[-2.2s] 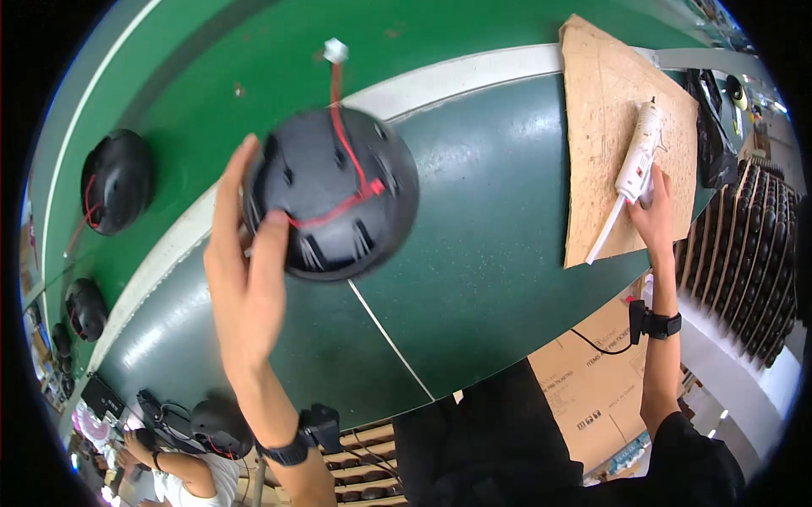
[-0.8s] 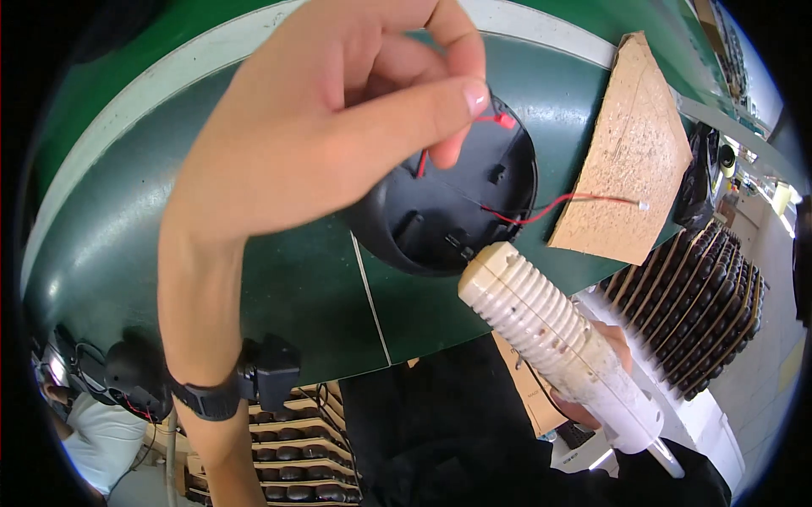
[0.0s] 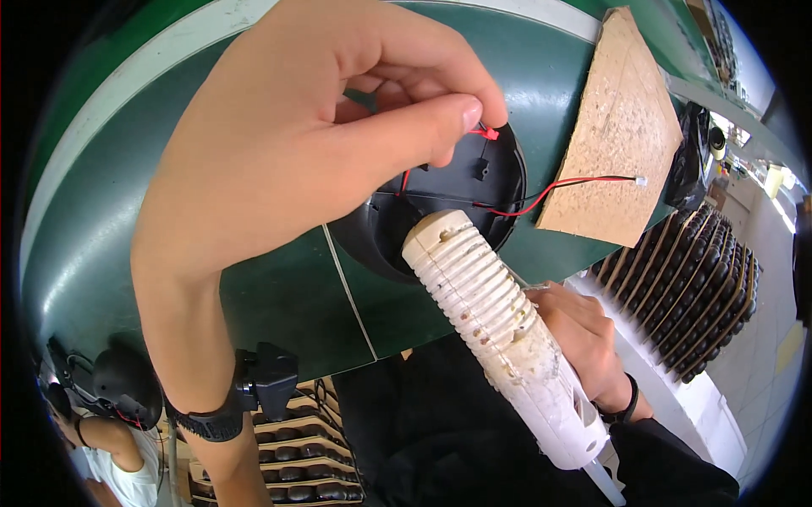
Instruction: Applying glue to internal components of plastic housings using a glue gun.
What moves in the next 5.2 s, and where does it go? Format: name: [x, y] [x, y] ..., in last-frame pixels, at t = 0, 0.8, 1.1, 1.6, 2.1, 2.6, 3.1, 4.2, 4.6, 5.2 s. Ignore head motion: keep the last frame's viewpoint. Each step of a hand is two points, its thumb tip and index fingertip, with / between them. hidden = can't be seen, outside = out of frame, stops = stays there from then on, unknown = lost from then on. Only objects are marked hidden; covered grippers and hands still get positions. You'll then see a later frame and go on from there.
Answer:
white hot glue gun: [505, 336] [507, 343] [505, 339] [539, 355] [493, 390] [462, 393] [477, 385] [549, 385] [657, 269] [626, 243]
round black housing with red wires: [428, 188] [429, 183] [438, 171] [410, 193] [413, 234] [387, 257] [397, 256] [372, 263] [454, 156] [594, 73]
left hand: [460, 113]/[473, 122] [346, 126]/[398, 96] [276, 229]/[289, 199] [379, 125]/[408, 115] [321, 383]/[336, 316] [349, 237]/[355, 199] [299, 350]/[292, 309] [343, 344]/[324, 210] [440, 260]/[379, 105] unknown
right hand: [513, 361]/[527, 336] [517, 368]/[531, 343] [519, 364]/[532, 336] [534, 383]/[538, 351] [518, 394]/[528, 373] [494, 392]/[506, 372] [509, 386]/[526, 372] [563, 444]/[567, 390] [651, 328]/[633, 288] [620, 267]/[614, 255]

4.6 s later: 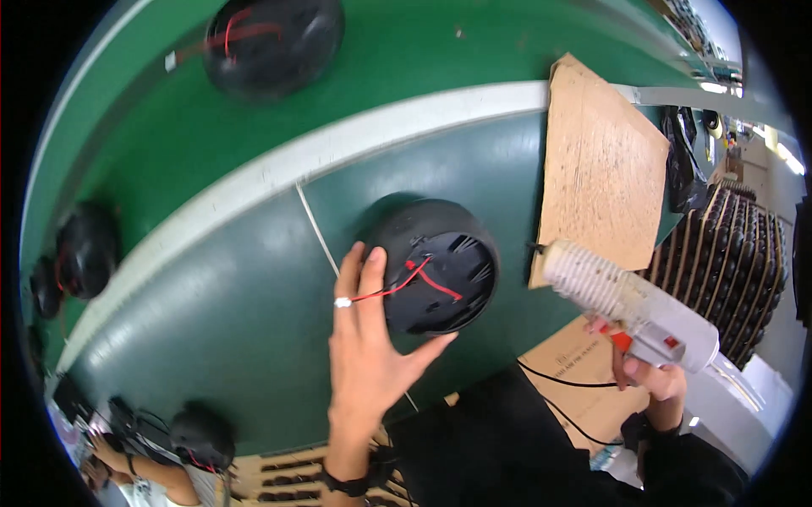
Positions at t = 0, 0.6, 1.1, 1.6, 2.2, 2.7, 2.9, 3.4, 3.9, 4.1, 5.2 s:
white hot glue gun: [628, 307] [623, 275] [624, 277] [639, 305] [522, 394] [486, 417] [470, 418] [466, 410] [476, 411] [475, 408] [486, 430]
round black housing with red wires: [429, 267] [536, 151] stops
round black housing with red wires: [273, 41] [273, 41] [302, 181] [363, 305] [365, 310] [366, 331] [368, 334] [370, 334] [362, 332] stops
left hand: [440, 335]/[370, 245] [248, 69]/[218, 76] [229, 196]/[225, 142] [316, 335]/[298, 325] [345, 313]/[344, 307] [377, 292]/[376, 282] [379, 284]/[374, 276] [380, 280]/[374, 273] [306, 349]/[307, 334] [307, 330]/[308, 313] [336, 314]/[337, 299]
right hand: [625, 360]/[609, 327] [619, 299]/[614, 288] [620, 305]/[616, 290] [625, 347]/[621, 329] [517, 422]/[511, 396] [497, 432]/[492, 408] [487, 430]/[486, 407] [483, 422]/[483, 400] [487, 423]/[489, 402] [490, 422]/[490, 402] [500, 448]/[498, 426]

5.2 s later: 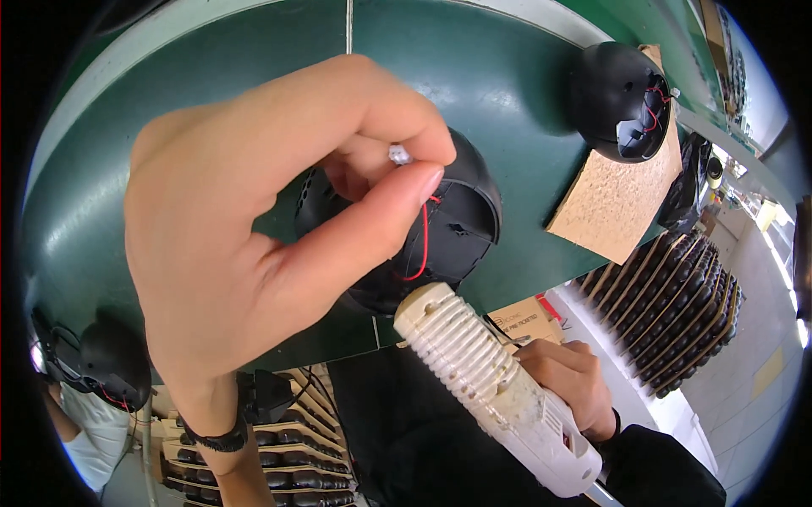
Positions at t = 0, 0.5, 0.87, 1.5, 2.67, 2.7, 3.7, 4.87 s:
white hot glue gun: [497, 387] [502, 390] [507, 386] [510, 392] [635, 254] [633, 250] [587, 230] [436, 348]
round black housing with red wires: [401, 221] [392, 222] [379, 232] [393, 232] [536, 206] [539, 203] [550, 204] [550, 204]
round black housing with red wires: hidden hidden hidden hidden outside outside [348, 211] [400, 295]
left hand: [389, 168]/[412, 138] [311, 200]/[309, 175] [250, 264]/[238, 242] [271, 243]/[289, 180] [452, 239]/[401, 145] [445, 240]/[403, 146] [279, 263]/[279, 235] [408, 213]/[402, 195]
right hand: [511, 409]/[514, 383] [515, 412]/[520, 386] [517, 412]/[520, 383] [522, 422]/[535, 376] [617, 296]/[614, 269] [615, 291]/[612, 265] [575, 258]/[577, 242] [475, 371]/[471, 346]

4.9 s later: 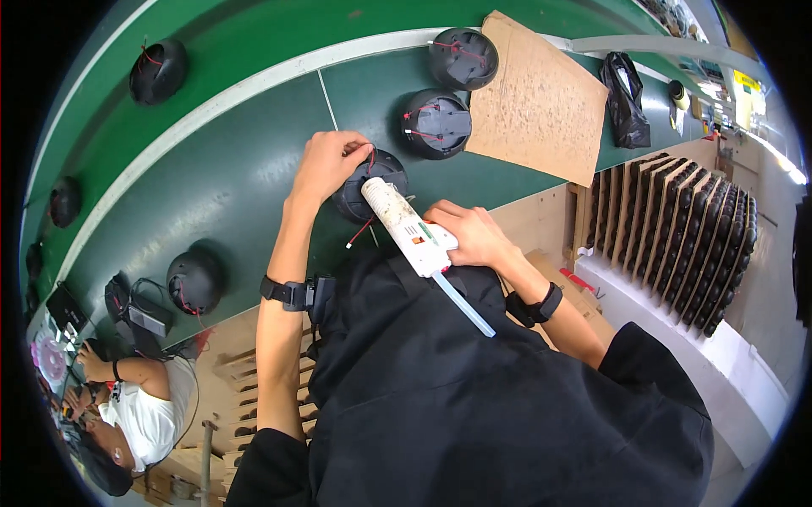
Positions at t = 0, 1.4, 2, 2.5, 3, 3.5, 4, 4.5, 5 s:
white hot glue gun: [406, 228] [413, 224] [433, 235] [425, 234] [429, 234] [430, 214] [457, 205] [501, 212] [510, 226]
round black housing with red wires: [369, 185] [369, 187] [369, 189] [369, 188] [367, 189] [367, 188] [368, 187] [338, 110] [389, 62]
left hand: [366, 148]/[364, 144] [333, 182]/[328, 178] [359, 177]/[350, 183] [362, 175]/[355, 180] [337, 232]/[334, 228] [347, 233]/[337, 219] [354, 233]/[329, 167] [348, 150]/[298, 99] [268, 62]/[256, 43]
right hand: [440, 246]/[428, 223] [444, 246]/[433, 221] [465, 256]/[451, 230] [463, 247]/[452, 231] [468, 247]/[457, 231] [451, 240]/[448, 221] [478, 239]/[465, 213] [503, 253]/[492, 234] [505, 262]/[500, 252]

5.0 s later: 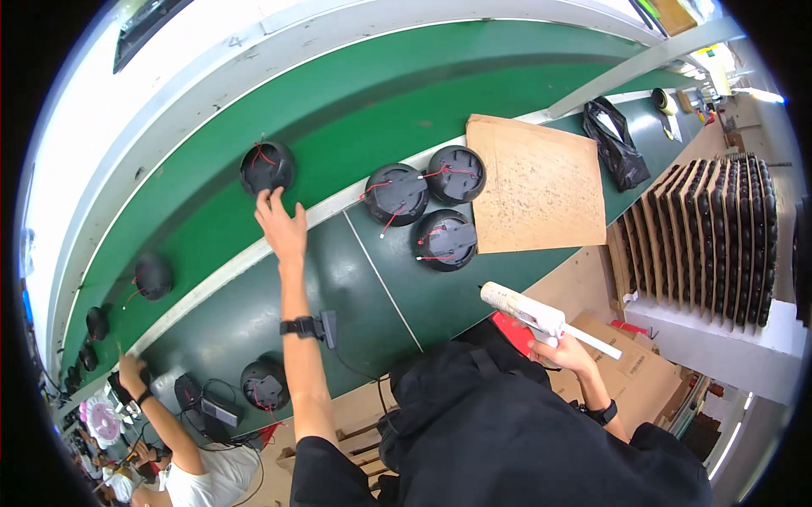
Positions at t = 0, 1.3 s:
white hot glue gun: [525, 311] [462, 331]
round black housing with red wires: [266, 169] [385, 296]
left hand: [301, 206]/[287, 191] [384, 295]/[377, 290]
right hand: [526, 342]/[521, 334] [478, 359]/[472, 335]

